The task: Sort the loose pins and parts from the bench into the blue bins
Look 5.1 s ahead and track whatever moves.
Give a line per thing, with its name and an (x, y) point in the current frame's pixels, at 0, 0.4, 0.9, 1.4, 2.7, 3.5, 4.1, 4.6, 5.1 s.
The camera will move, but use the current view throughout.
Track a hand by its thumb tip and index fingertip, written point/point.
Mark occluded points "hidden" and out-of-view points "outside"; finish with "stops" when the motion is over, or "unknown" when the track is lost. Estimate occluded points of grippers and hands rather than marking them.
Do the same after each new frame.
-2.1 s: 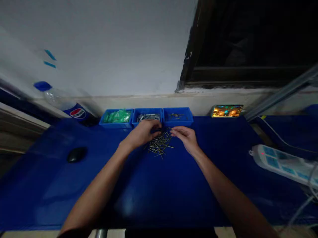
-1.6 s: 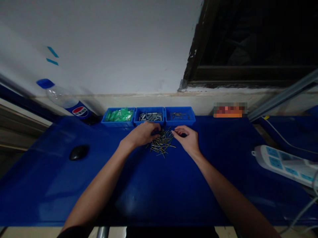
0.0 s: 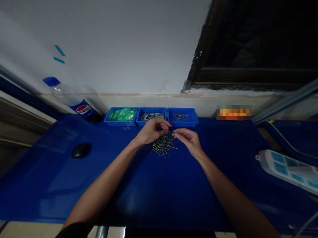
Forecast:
thin metal pin: hidden hidden hidden (164, 129) (177, 121) hidden hidden hidden hidden
left hand: (168, 132)/(171, 128) (154, 134)/(160, 133) (155, 133)/(159, 134) (159, 132)/(166, 130) unknown
right hand: (175, 135)/(174, 133) (179, 132)/(181, 119) (178, 132)/(178, 125) (179, 131)/(177, 126) (179, 130)/(179, 123) (180, 131)/(177, 126) (176, 134)/(173, 132) (182, 131)/(181, 122) (180, 131)/(178, 126)

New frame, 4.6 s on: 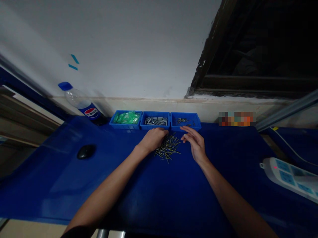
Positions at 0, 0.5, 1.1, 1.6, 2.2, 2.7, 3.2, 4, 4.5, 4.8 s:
thin metal pin: hidden hidden hidden hidden (169, 133) (174, 135) (176, 133) hidden hidden hidden
right hand: (185, 135)/(184, 127) (183, 135)/(181, 131) (177, 140)/(175, 134) (183, 136)/(185, 124) (183, 136)/(182, 128) (180, 138)/(177, 135) (183, 136)/(181, 133) (184, 135)/(182, 129) (180, 139)/(177, 133) (178, 142)/(175, 136)

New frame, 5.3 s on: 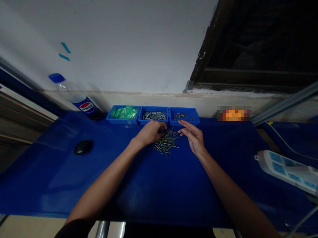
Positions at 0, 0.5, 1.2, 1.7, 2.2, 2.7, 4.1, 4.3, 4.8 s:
left hand: (162, 134)/(167, 130) (161, 133)/(169, 129) (170, 129)/(170, 128) (172, 131)/(169, 131) (170, 135)/(168, 132) (164, 135)/(169, 132) (162, 133)/(171, 126) (163, 132)/(170, 126) (169, 127)/(169, 124)
right hand: (182, 130)/(181, 122) (182, 130)/(180, 123) (175, 137)/(174, 130) (176, 136)/(174, 129) (178, 133)/(177, 128) (183, 130)/(183, 120) (183, 130)/(181, 123) (183, 130)/(181, 124) (179, 132)/(176, 127)

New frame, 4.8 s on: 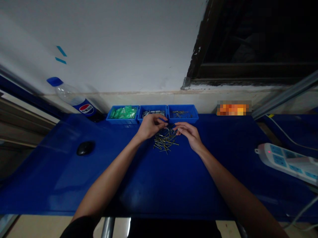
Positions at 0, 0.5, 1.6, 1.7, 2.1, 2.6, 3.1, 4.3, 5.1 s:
left hand: (168, 125)/(168, 121) (169, 129)/(169, 124) (164, 132)/(167, 126) (163, 133)/(166, 128) (159, 131)/(167, 129) (155, 133)/(164, 129) (166, 128)/(169, 128) (154, 137)/(162, 136) (165, 129)/(168, 129)
right hand: (178, 129)/(175, 125) (178, 130)/(174, 126) (180, 128)/(177, 124) (182, 127)/(179, 120) (181, 127)/(179, 119) (181, 128)/(179, 121) (181, 127)/(178, 122) (181, 127)/(180, 118) (177, 131)/(174, 126)

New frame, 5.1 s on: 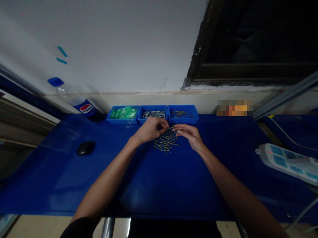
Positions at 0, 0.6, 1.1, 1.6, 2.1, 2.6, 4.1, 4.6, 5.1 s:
left hand: (166, 130)/(169, 129) (166, 132)/(169, 130) (157, 139)/(161, 135) (154, 138)/(162, 136) (159, 131)/(168, 127) (168, 130)/(174, 124) (168, 129)/(170, 128) (169, 129)/(171, 127) (169, 132)/(171, 129)
right hand: (178, 132)/(174, 126) (177, 133)/(174, 129) (181, 129)/(178, 122) (182, 128)/(180, 121) (182, 127)/(179, 122) (178, 132)/(174, 127) (179, 129)/(177, 123) (177, 132)/(175, 128) (178, 130)/(176, 130)

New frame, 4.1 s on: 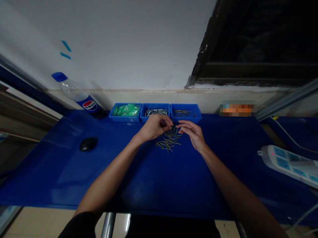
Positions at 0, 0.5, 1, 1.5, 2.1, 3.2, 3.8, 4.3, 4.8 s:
left hand: (170, 128)/(172, 127) (171, 128)/(173, 126) (172, 130)/(173, 128) (157, 141)/(165, 133) (160, 132)/(168, 126) (174, 127)/(175, 121) (172, 128)/(174, 122) (156, 137)/(165, 134) (158, 137)/(167, 132)
right hand: (182, 128)/(179, 122) (179, 131)/(177, 127) (181, 129)/(178, 128) (185, 126)/(183, 119) (185, 126)/(182, 121) (180, 132)/(177, 127) (182, 129)/(179, 127) (184, 127)/(183, 117) (182, 131)/(180, 124)

